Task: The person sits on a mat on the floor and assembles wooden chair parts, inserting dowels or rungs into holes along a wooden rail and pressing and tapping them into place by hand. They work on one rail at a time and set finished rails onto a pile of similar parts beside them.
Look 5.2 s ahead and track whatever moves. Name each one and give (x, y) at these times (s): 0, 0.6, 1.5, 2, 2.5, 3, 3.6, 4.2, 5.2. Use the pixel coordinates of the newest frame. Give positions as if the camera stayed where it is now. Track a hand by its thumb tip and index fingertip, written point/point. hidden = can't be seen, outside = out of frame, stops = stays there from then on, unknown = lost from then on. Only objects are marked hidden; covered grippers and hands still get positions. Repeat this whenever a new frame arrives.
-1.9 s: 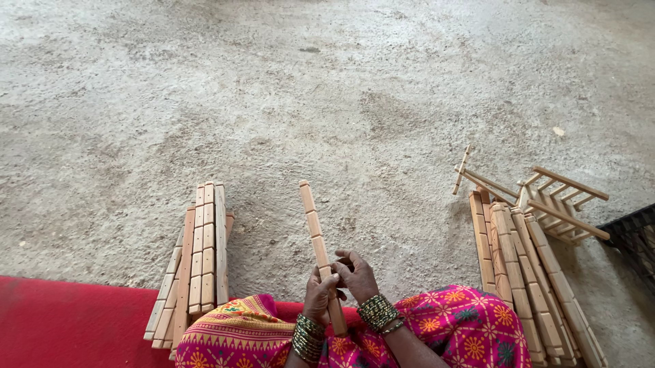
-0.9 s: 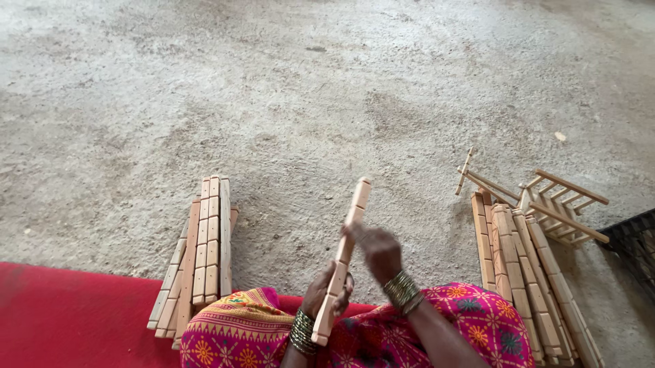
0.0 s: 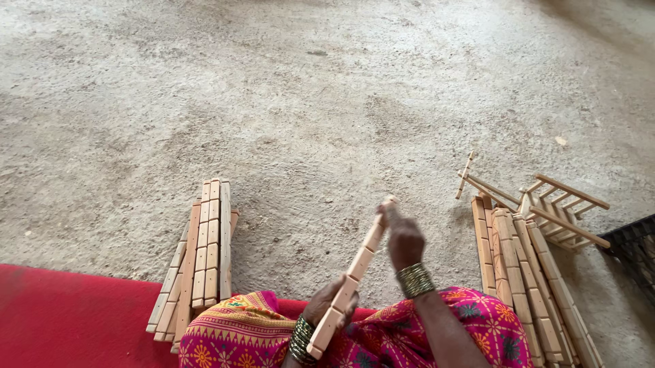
grooved wooden rail: (355, 273) (348, 268) (340, 244) (336, 246) (334, 240) (334, 235) (392, 267) (390, 261) (299, 235)
small brown sandpaper piece: (382, 210) (352, 236) (335, 258) (325, 271) (325, 272) (326, 272) (456, 197) (450, 200) hidden
left hand: (340, 275)/(355, 290) (334, 270)/(348, 287) (325, 265)/(333, 255) (323, 264)/(334, 272) (317, 263)/(331, 273) (320, 265)/(332, 270) (361, 304)/(372, 300) (357, 291)/(367, 299) (305, 262)/(311, 262)
right hand: (391, 217)/(391, 205) (361, 242)/(354, 234) (345, 271)/(340, 259) (333, 286)/(325, 272) (336, 272)/(335, 271) (333, 282)/(332, 276) (460, 206)/(463, 195) (448, 207)/(451, 196) (329, 305)/(323, 291)

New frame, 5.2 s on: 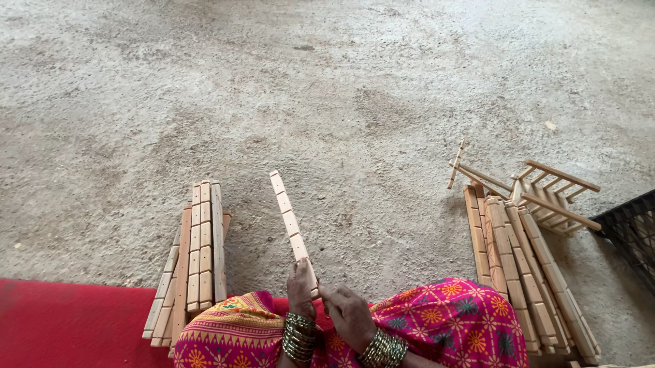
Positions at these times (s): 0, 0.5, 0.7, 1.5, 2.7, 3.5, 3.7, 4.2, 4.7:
grooved wooden rail: (294, 233) (323, 230) (324, 231) (331, 243) (362, 243) (348, 242) (365, 248) (351, 243) (386, 249)
small brown sandpaper piece: hidden hidden (319, 267) (316, 283) (389, 183) (342, 232) (396, 185) (329, 269) (419, 189)
left hand: (301, 259)/(308, 259) (326, 266)/(325, 259) (326, 272)/(320, 259) (313, 265)/(326, 271) (348, 297)/(348, 279) (323, 271)/(338, 280) (345, 284)/(351, 284) (343, 293)/(335, 272) (354, 305)/(352, 281)
right hand: (327, 301)/(320, 287) (333, 285)/(326, 270) (336, 280)/(326, 266) (323, 293)/(320, 286) (395, 181)/(400, 186) (349, 233)/(355, 235) (399, 188)/(401, 187) (336, 271)/(337, 269) (428, 191)/(423, 185)

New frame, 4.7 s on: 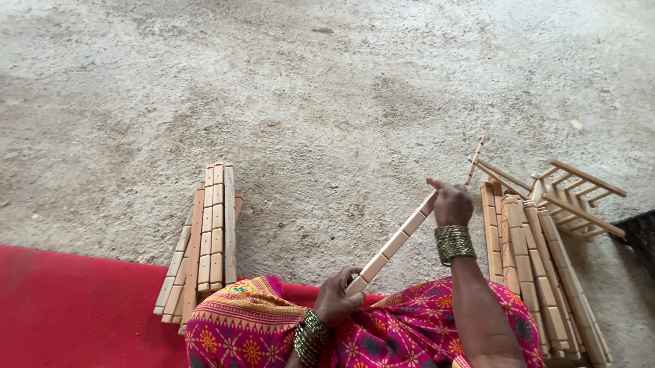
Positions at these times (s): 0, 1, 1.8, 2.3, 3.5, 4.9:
grooved wooden rail: (396, 242) (347, 235) (365, 238) (393, 252) (298, 226) (324, 232)
small brown sandpaper piece: (433, 183) (343, 236) (372, 211) (435, 181) hidden hidden
left hand: (361, 295)/(360, 271) (330, 261)/(339, 266) (341, 265)/(349, 271) (364, 283)/(368, 283) (309, 255)/(309, 251) (311, 259)/(319, 252)
right hand: (443, 186)/(438, 179) (351, 237)/(351, 238) (380, 211)/(382, 217) (446, 194)/(445, 183) (330, 284)/(325, 277) (327, 285)/(327, 282)

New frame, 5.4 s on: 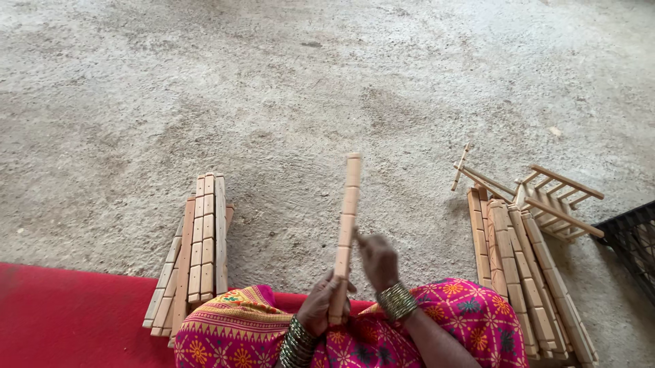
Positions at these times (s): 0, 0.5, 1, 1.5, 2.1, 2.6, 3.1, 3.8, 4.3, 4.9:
grooved wooden rail: (345, 240) (385, 267) (383, 268) (346, 251) (358, 257) (331, 245) (372, 260) (352, 247) (307, 224) (320, 225)
small brown sandpaper piece: (356, 233) (424, 200) (428, 194) (346, 230) (369, 217) (324, 256) (408, 200) (363, 218) hidden hidden
left hand: (337, 276)/(347, 274) (350, 294)/(359, 311) (352, 292)/(356, 311) (330, 274)/(345, 290) (345, 281)/(349, 293) (340, 284)/(333, 268) (341, 299)/(348, 277) (346, 268)/(349, 265) (308, 234)/(316, 242) (324, 242)/(326, 243)
right hand: (359, 239)/(358, 236) (439, 206)/(428, 199) (440, 194)/(436, 193) (354, 232)/(353, 229) (377, 219)/(379, 223) (329, 258)/(330, 258) (413, 202)/(407, 198) (368, 224)/(362, 216) (331, 269)/(328, 248) (339, 261)/(335, 243)

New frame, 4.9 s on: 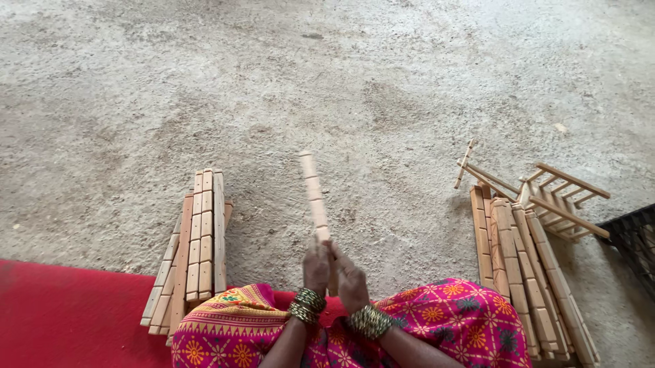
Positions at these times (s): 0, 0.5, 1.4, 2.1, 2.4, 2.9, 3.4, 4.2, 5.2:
grooved wooden rail: (320, 222) (376, 257) (343, 250) (339, 250) (360, 260) (342, 250) (351, 263) (355, 263) (350, 256)
small brown sandpaper piece: hidden hidden (343, 233) (330, 242) (393, 189) (355, 215) (372, 199) (373, 213) (387, 216)
left hand: (324, 239)/(327, 239) (360, 269)/(366, 283) (340, 249)/(347, 253) (340, 258)/(344, 254) (353, 273)/(359, 274) (330, 251)/(344, 259) (339, 258)/(356, 268) (356, 279)/(350, 250) (330, 272)/(332, 261)
right hand: (339, 259)/(336, 240) (400, 216)/(393, 211) (348, 233)/(343, 226) (344, 246)/(331, 240) (397, 190)/(389, 182) (360, 219)/(354, 212) (370, 210)/(365, 209) (374, 213)/(368, 207) (385, 217)/(391, 219)

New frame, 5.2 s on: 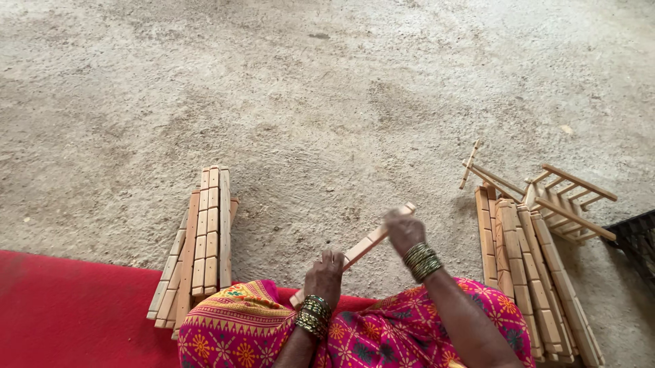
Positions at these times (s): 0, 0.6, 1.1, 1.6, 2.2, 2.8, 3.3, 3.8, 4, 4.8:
grooved wooden rail: (353, 255) (350, 228) (342, 216) (357, 221) (344, 222) (348, 220) (347, 220) (348, 222) (346, 233) (346, 230)
small brown sandpaper piece: (391, 216) (394, 205) (401, 191) (360, 201) (384, 194) (399, 194) (405, 190) (395, 200) (361, 230) (356, 226)
left hand: (334, 271)/(336, 260) (333, 234)/(331, 229) (321, 224)/(320, 219) (352, 238)/(353, 243) (325, 230)/(330, 217) (327, 227)/(328, 217) (325, 229)/(326, 218) (325, 230)/(327, 221) (322, 232)/(327, 223) (358, 258)/(351, 231)
right hand: (390, 217)/(395, 219) (394, 201)/(387, 198) (400, 192)/(396, 180) (367, 210)/(361, 199) (390, 206)/(381, 193) (395, 203)/(391, 190) (408, 206)/(399, 187) (402, 204)/(393, 194) (368, 232)/(363, 232) (359, 238)/(352, 223)

